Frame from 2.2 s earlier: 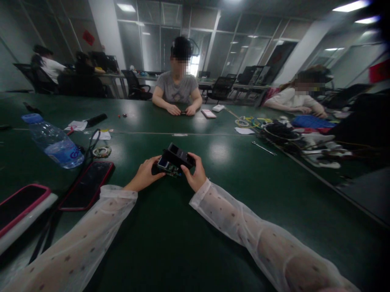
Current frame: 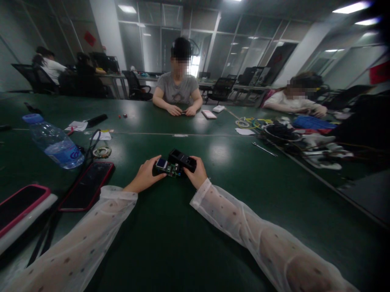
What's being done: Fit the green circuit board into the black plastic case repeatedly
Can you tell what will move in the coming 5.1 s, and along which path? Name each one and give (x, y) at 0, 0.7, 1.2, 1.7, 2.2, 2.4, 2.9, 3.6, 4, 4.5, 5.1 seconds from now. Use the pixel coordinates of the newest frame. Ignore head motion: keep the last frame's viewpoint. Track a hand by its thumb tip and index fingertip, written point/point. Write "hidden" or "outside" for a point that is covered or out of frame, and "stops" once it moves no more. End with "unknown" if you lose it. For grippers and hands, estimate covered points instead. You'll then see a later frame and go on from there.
black plastic case: (183, 160) (180, 163) (180, 164) (180, 164) (180, 163) (181, 161) (174, 162) (171, 165) (169, 168) (174, 161) (186, 158)
right hand: (185, 168)/(189, 158) (183, 170)/(185, 158) (182, 171)/(186, 161) (183, 172)/(186, 161) (182, 171)/(185, 160) (183, 168)/(188, 158) (178, 173)/(183, 159) (175, 176)/(178, 161) (174, 179)/(176, 164) (178, 171)/(183, 157) (189, 167)/(195, 156)

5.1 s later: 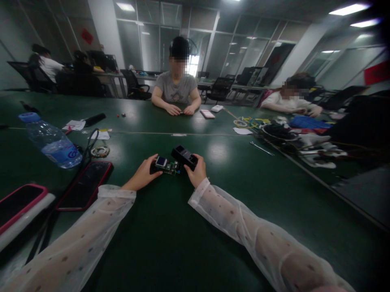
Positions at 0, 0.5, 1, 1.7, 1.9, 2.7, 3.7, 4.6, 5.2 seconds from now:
black plastic case: (185, 157) (181, 161) (185, 161) (186, 161) (185, 161) (177, 156) (170, 165) (186, 153) (181, 159)
right hand: (187, 166)/(193, 155) (187, 169)/(187, 156) (189, 169)/(189, 156) (188, 169)/(189, 156) (188, 168)/(190, 155) (182, 166)/(187, 152) (173, 174)/(176, 159) (188, 162)/(194, 150) (184, 167)/(188, 153)

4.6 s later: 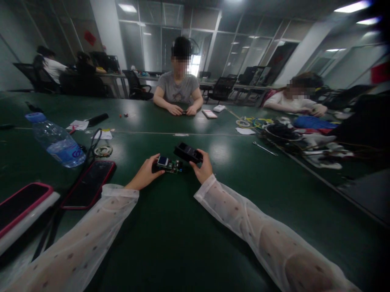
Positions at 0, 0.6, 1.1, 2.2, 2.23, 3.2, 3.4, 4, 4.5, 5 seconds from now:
right hand: (191, 162)/(196, 150) (187, 167)/(190, 154) (188, 167)/(189, 156) (188, 167)/(191, 156) (188, 167)/(191, 156) (189, 168)/(191, 156) (189, 168)/(191, 157) (188, 169)/(191, 157) (190, 169)/(191, 157) (188, 162)/(195, 153)

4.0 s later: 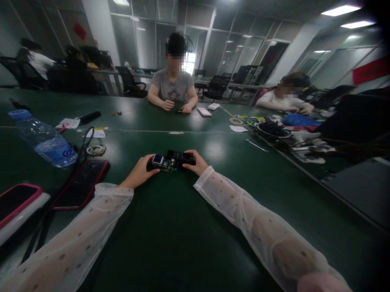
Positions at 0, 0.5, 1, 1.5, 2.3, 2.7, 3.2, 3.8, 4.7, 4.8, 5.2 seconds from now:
black plastic case: (180, 157) (182, 157) (182, 150) (168, 160) (168, 162) (168, 162) (179, 150) (179, 158) (183, 157) stops
right hand: (183, 165)/(185, 154) (184, 165)/(186, 154) (182, 159)/(189, 150) (172, 168)/(175, 154) (171, 171)/(174, 158) (171, 172)/(173, 158) (181, 159)/(189, 148) (182, 165)/(184, 153) (186, 166)/(187, 153) stops

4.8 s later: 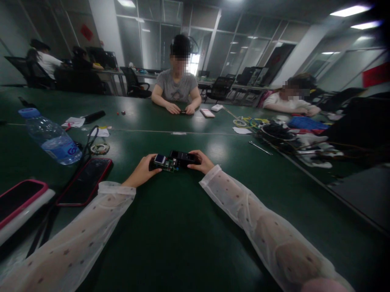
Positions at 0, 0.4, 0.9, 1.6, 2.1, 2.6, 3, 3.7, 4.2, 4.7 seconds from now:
black plastic case: (185, 158) (185, 160) (185, 159) (185, 159) (185, 159) (186, 160) (186, 158) (174, 157) (172, 161) (170, 164)
right hand: (188, 168)/(190, 155) (188, 169)/(190, 156) (188, 168)/(191, 156) (189, 168)/(192, 156) (189, 168)/(191, 156) (186, 168)/(190, 154) (187, 167)/(189, 155) (180, 165)/(184, 153) (175, 170)/(178, 157) (174, 175)/(176, 158)

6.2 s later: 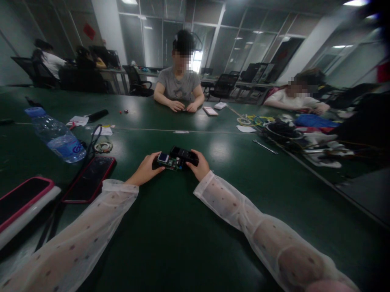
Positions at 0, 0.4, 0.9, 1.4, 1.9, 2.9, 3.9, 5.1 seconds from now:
black plastic case: (185, 156) (183, 156) (183, 157) (187, 157) (189, 157) (188, 157) (176, 158) (172, 161)
right hand: (187, 161)/(191, 150) (187, 163)/(188, 151) (186, 164)/(187, 152) (190, 166)/(191, 153) (192, 167)/(193, 153) (193, 167)/(194, 154) (178, 166)/(182, 153) (176, 171)/(179, 156)

